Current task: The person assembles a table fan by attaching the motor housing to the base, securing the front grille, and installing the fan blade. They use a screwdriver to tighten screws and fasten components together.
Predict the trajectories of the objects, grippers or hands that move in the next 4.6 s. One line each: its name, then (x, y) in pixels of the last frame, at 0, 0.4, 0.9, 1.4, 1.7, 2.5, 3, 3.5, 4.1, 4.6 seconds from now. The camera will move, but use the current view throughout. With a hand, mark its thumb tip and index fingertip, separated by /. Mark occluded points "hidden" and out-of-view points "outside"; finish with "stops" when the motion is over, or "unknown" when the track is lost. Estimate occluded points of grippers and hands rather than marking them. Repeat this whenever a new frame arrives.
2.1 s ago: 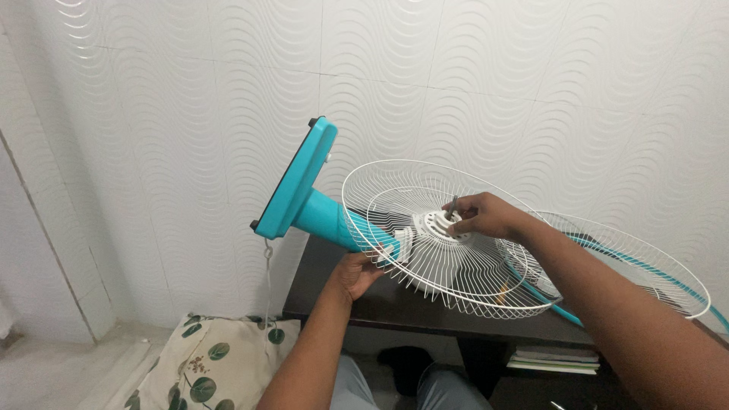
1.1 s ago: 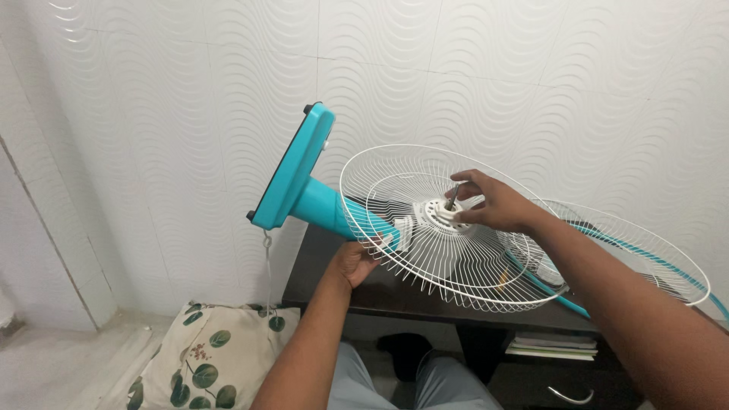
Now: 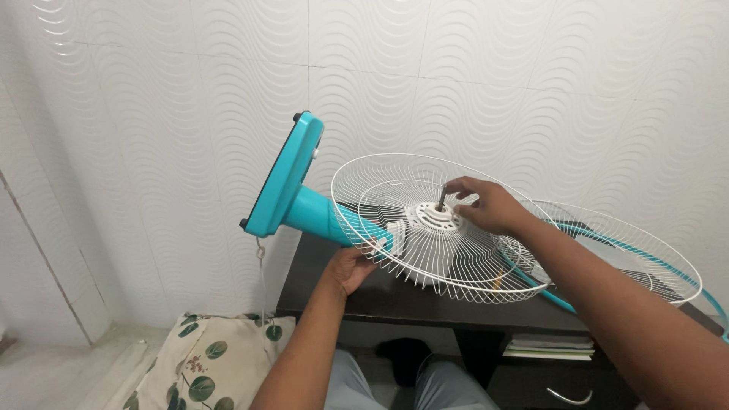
white plastic grille lock nut: (439, 213) (441, 214) (441, 216) (443, 217) (445, 218) (445, 220) stops
right hand: (450, 207)/(440, 186) (468, 209)/(448, 180) (454, 218)/(447, 192) (440, 221)/(441, 205) (433, 220)/(454, 215) (450, 227)/(444, 208) (446, 227)/(456, 216) (446, 228)/(446, 192) (432, 228)/(460, 221) (444, 230)/(471, 227)

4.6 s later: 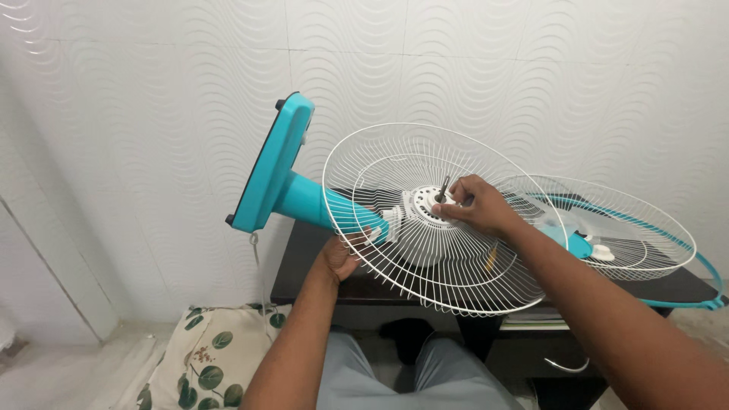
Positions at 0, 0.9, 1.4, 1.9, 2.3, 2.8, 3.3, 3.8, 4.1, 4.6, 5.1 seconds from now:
teal table fan with white rear grille: (372, 224) (370, 225) (370, 227) (371, 226) (377, 226) (372, 221) (368, 219) stops
white plastic grille lock nut: (439, 204) (438, 208) (437, 208) (439, 214) (445, 216) (439, 214) (434, 210) (423, 199) (424, 199) (426, 201) (431, 202)
left hand: (368, 230)/(372, 216) (369, 235)/(373, 215) (368, 236)/(370, 217) (369, 236)/(373, 215) (375, 240)/(382, 220) (371, 229)/(373, 217) (370, 223)/(367, 218) (358, 213)/(359, 211) stops
right hand: (434, 211)/(462, 206) (446, 224)/(436, 197) (418, 216)/(455, 220) (445, 231)/(450, 210) (429, 218)/(456, 204) (445, 235)/(442, 202) (420, 220)/(451, 222) (431, 215)/(430, 188) (431, 210)/(425, 190) (435, 214)/(433, 194) (416, 211)/(446, 210)

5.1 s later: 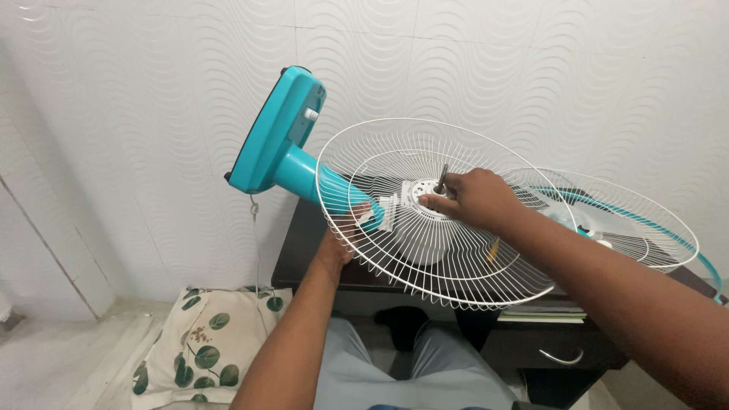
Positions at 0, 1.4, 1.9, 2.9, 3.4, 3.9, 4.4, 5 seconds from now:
right hand: (422, 203)/(453, 203) (430, 214)/(437, 195) (427, 216)/(431, 191) (423, 201)/(452, 187) (450, 224)/(440, 196) (441, 225)/(451, 200) (433, 218)/(462, 205) (422, 206)/(467, 220)

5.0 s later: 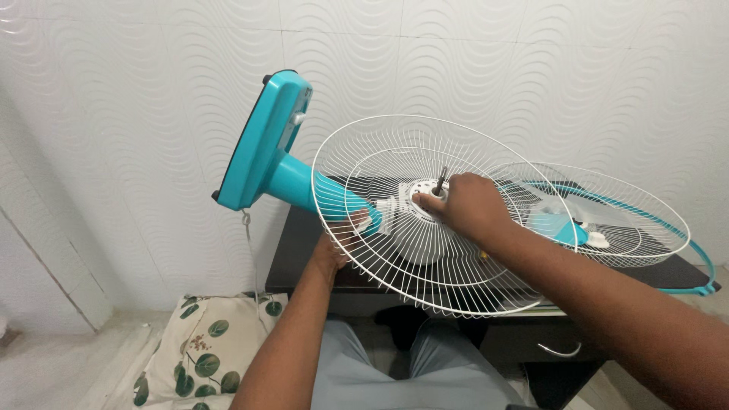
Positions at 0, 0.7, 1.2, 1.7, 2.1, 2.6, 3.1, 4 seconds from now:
right hand: (414, 203)/(459, 214) (444, 218)/(463, 208) (447, 217)/(435, 189) (448, 211)/(446, 190) (440, 225)/(450, 197) (432, 217)/(451, 196) (425, 215)/(452, 196) (413, 215)/(447, 198)

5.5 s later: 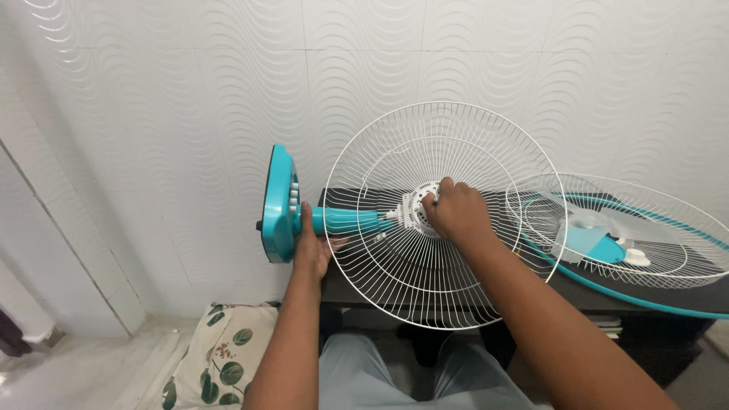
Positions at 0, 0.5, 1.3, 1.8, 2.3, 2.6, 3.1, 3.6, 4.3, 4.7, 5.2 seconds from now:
teal table fan with white rear grille: (378, 220) (384, 208) (387, 195) (387, 197) (384, 209) (381, 207) (383, 200) (381, 202) (378, 203) stops
white plastic grille lock nut: (434, 205) (440, 203) (446, 202) (444, 201) (440, 202) (438, 203) (440, 199) (439, 198) (443, 188) stops
left hand: (303, 206)/(325, 215) (317, 214)/(348, 240) (326, 197)/(310, 195) (328, 196)/(333, 194) (330, 188)/(312, 194) (326, 193)/(316, 198) (324, 200)/(331, 205) (318, 203)/(368, 224) (336, 210)/(362, 220) (335, 220)/(358, 218) (336, 206)/(358, 213)
right hand: (427, 196)/(446, 196) (437, 195)/(455, 194) (446, 196)/(460, 200) (443, 196)/(458, 197) (441, 195)/(455, 197) (438, 196)/(455, 198) (439, 194)/(457, 193) (437, 192)/(454, 191) (490, 232)/(487, 232) (531, 259)/(531, 258) (521, 253)/(504, 271)

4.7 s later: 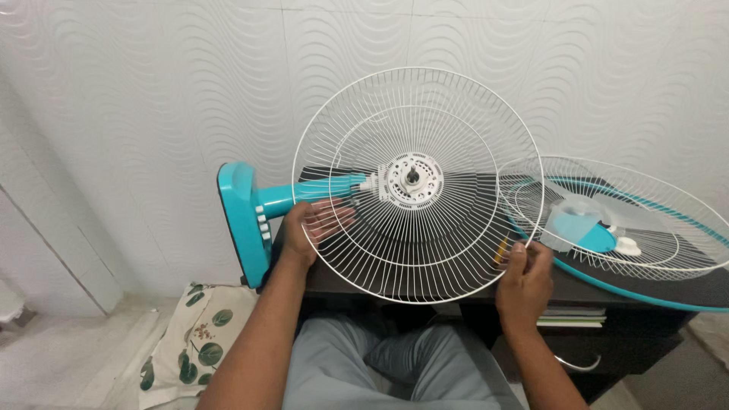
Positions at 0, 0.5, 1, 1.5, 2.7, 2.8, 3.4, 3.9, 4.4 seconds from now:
teal table fan with white rear grille: (352, 183) (355, 182) (355, 176) (351, 185) (362, 181) stops
left hand: (311, 204)/(338, 201) (312, 188)/(338, 196) (324, 193)/(342, 189) (328, 219)/(336, 200) (326, 199)/(341, 195) (331, 204)/(338, 196) (320, 197)/(330, 192) stops
right hand: (520, 247)/(521, 246) (510, 240)/(492, 258) (512, 231)/(493, 257) (513, 233)/(496, 262) (512, 241)/(516, 272) (512, 240)/(514, 270) (609, 209)/(583, 229) (577, 219)/(602, 229) (582, 224)/(582, 238)

